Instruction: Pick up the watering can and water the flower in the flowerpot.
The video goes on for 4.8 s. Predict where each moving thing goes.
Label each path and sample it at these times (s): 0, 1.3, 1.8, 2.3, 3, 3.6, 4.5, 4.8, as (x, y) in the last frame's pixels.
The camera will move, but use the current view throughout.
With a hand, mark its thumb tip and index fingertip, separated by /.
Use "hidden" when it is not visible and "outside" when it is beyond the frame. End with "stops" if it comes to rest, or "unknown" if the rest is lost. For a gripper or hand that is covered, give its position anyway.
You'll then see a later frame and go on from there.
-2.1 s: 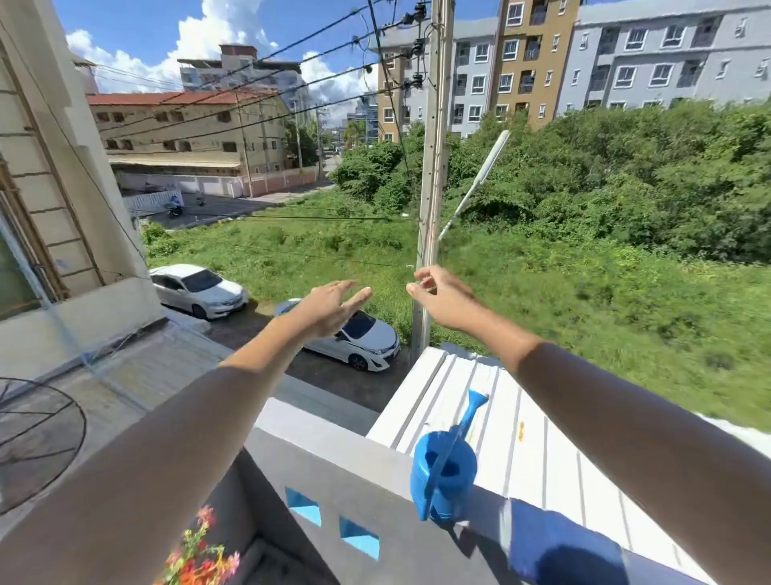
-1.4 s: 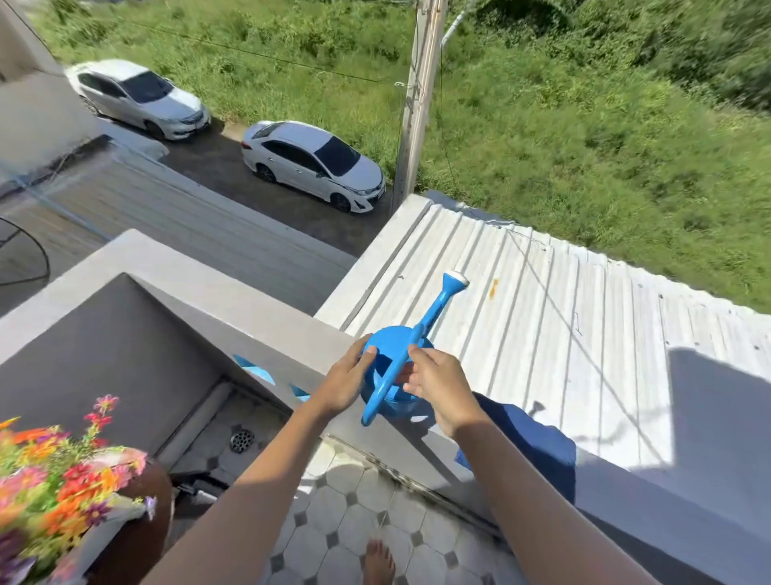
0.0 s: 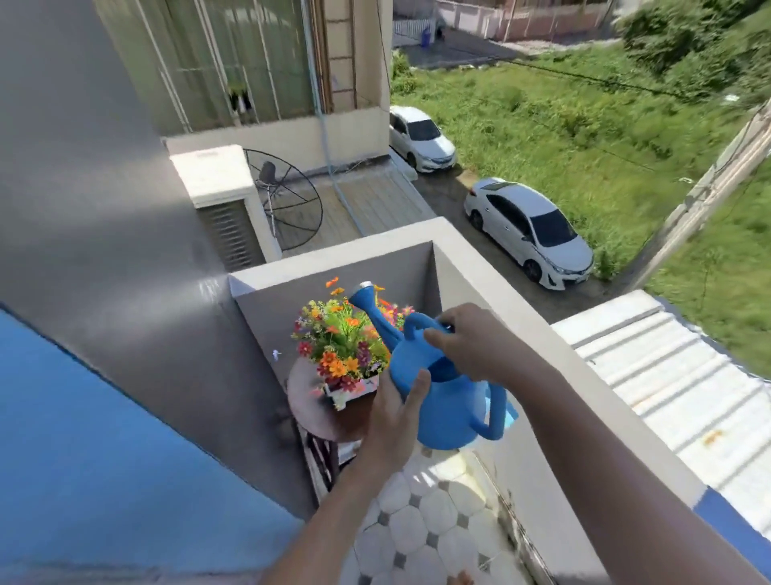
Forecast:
blue plastic watering can: (441, 392) (426, 400) (454, 398) (401, 414) (385, 410) (463, 397) (437, 356) (463, 359)
left hand: (429, 368)/(417, 363) (403, 360)/(404, 370) (438, 358)/(435, 363) (374, 372)/(379, 377) (362, 370)/(365, 381) (444, 356)/(440, 369) (424, 325)/(416, 330) (454, 334)/(445, 332)
right hand: (428, 328)/(442, 344) (406, 327)/(420, 337) (431, 320)/(447, 336) (374, 326)/(392, 339) (362, 326)/(376, 337) (442, 315)/(454, 331) (431, 289)/(438, 310) (472, 305)/(482, 326)

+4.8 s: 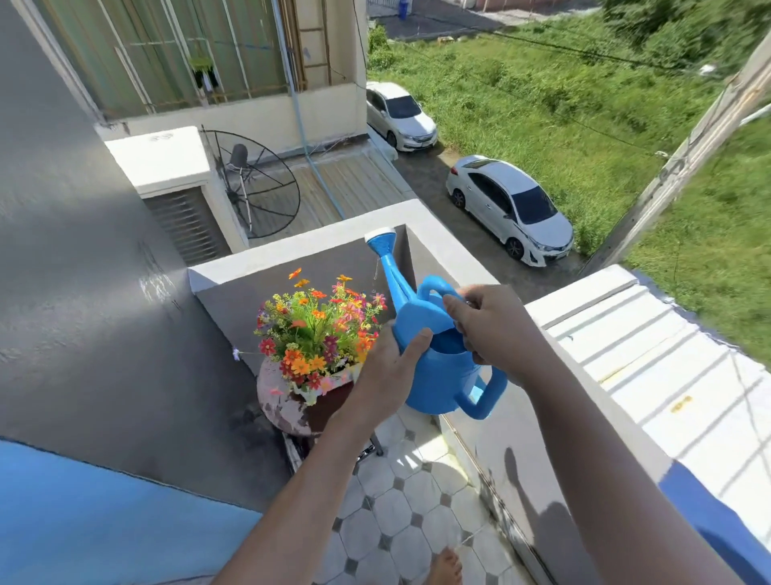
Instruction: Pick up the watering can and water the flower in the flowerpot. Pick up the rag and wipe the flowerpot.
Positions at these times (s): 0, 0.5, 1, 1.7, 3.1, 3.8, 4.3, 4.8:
blue plastic watering can: (436, 356) (547, 379) (637, 406) (623, 392) (620, 399) stops
dark blue rag: (713, 519) (713, 519) (713, 519) (713, 519) (733, 552) (542, 442) (426, 394) (429, 363)
left hand: (428, 328)/(420, 325) (559, 354)/(551, 358) (651, 389)/(641, 377) (624, 374)/(627, 359) (700, 540)/(703, 535) (537, 462)/(553, 441) (386, 398)/(398, 394) (356, 370)/(366, 364)
right hand: (447, 297)/(456, 321) (601, 337)/(603, 369) (682, 385)/(666, 378) (662, 383)/(664, 370) outside (614, 434)/(547, 433) (429, 387)/(428, 389) (428, 350)/(436, 351)

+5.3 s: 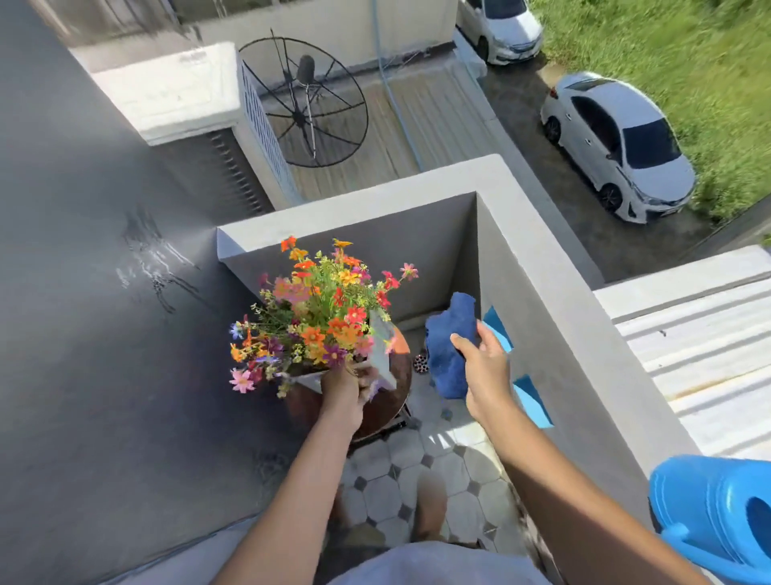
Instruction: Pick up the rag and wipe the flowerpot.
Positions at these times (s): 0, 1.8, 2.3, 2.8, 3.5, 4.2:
white flowerpot with colorful flowers: (328, 326) hidden (353, 242) (375, 218) (354, 212) (325, 200)
dark blue rag: (449, 345) hidden (477, 304) (451, 315) (427, 312) (423, 294)

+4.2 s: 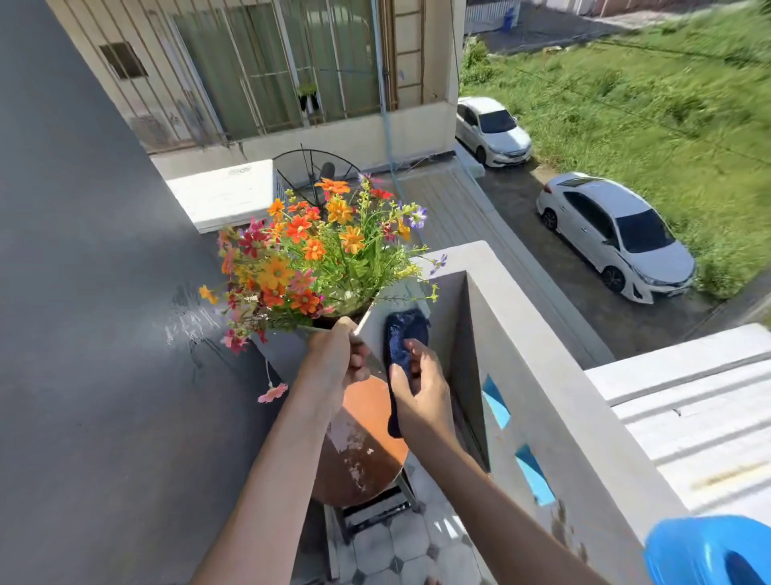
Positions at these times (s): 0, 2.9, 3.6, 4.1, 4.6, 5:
white flowerpot with colorful flowers: (335, 277) (405, 265) (374, 269) (352, 272) (350, 251) (351, 245)
dark blue rag: (404, 344) hidden hidden (424, 332) (433, 304) (404, 338)
left hand: (351, 330)/(357, 339) (399, 332)/(392, 331) unknown

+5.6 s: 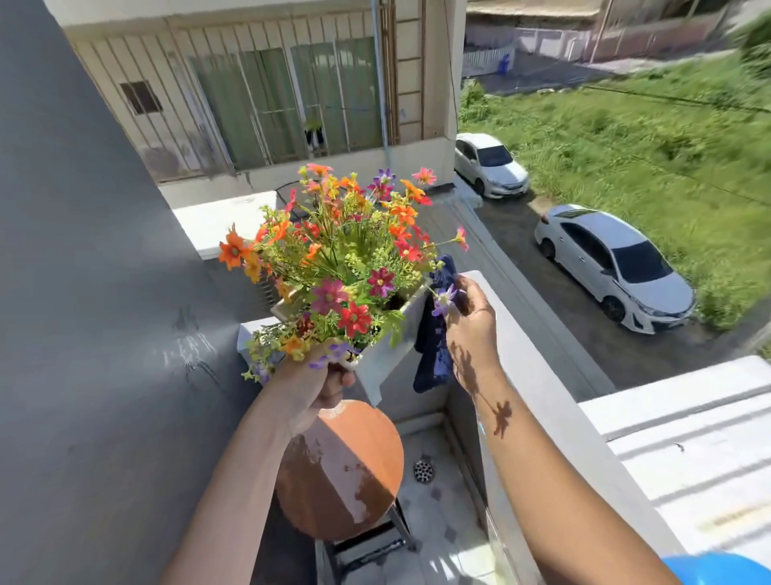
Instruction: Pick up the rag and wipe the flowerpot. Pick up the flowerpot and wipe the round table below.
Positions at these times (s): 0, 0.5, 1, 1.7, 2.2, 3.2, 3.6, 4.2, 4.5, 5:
white flowerpot with colorful flowers: (349, 289) (345, 301) (301, 309) (263, 301) (267, 314) (256, 331) (251, 339) (252, 348) stops
dark blue rag: (434, 332) (425, 360) (369, 361) (338, 407) (307, 467) (345, 403) (294, 473) (365, 410) (347, 438) (334, 508)
left hand: (337, 355)/(341, 362) (321, 362)/(327, 371) (299, 373)/(307, 380) (272, 353)/(280, 357) (279, 358)/(283, 356) (259, 370)/(268, 367) (251, 381)/(256, 378) (254, 391)/(256, 391) (251, 391)/(257, 391) (249, 395)/(257, 389)
right hand: (438, 296)/(442, 281) (426, 320)/(422, 305) (374, 341)/(383, 329) (330, 399)/(333, 386) (307, 494)/(295, 485) (345, 419)/(340, 411) (291, 498)/(284, 488) (371, 430)/(367, 422) (337, 459)/(333, 449) (346, 542)/(327, 523)

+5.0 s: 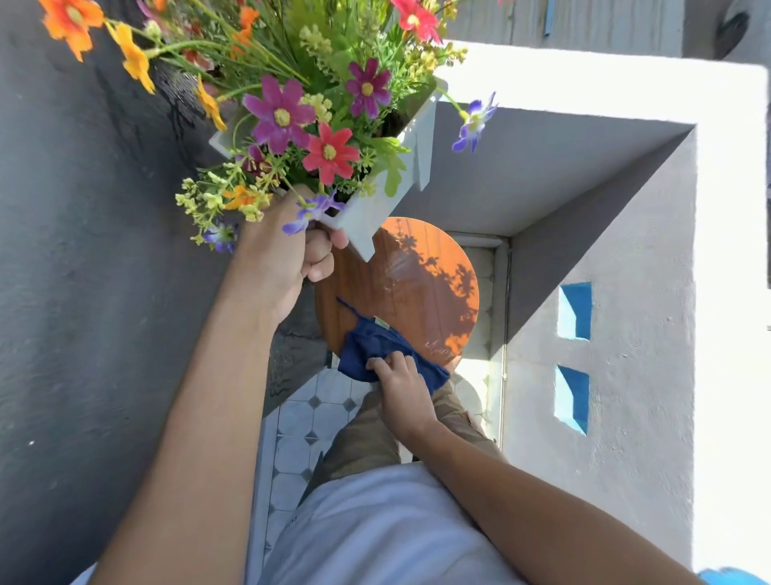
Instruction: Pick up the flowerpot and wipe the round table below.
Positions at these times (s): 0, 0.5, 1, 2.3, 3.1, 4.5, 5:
white flowerpot with colorful flowers: (316, 123) (312, 111) (314, 93) (318, 86) (319, 105) (361, 261) (389, 294)
dark blue rag: (383, 352) (454, 257) (401, 336) (423, 214) (448, 234) (511, 358) (513, 415)
left hand: (305, 221)/(322, 228) (302, 204)/(319, 213) (306, 192)/(320, 200) (306, 185)/(324, 191) (305, 207)/(328, 213) (399, 353)/(420, 349) (437, 375)/(424, 366)
right hand: (389, 391)/(372, 366) (465, 287)/(461, 272) (392, 373)/(380, 359) (429, 240)/(429, 224) (446, 258)/(445, 250) (522, 355)/(529, 337) (530, 415)/(538, 392)

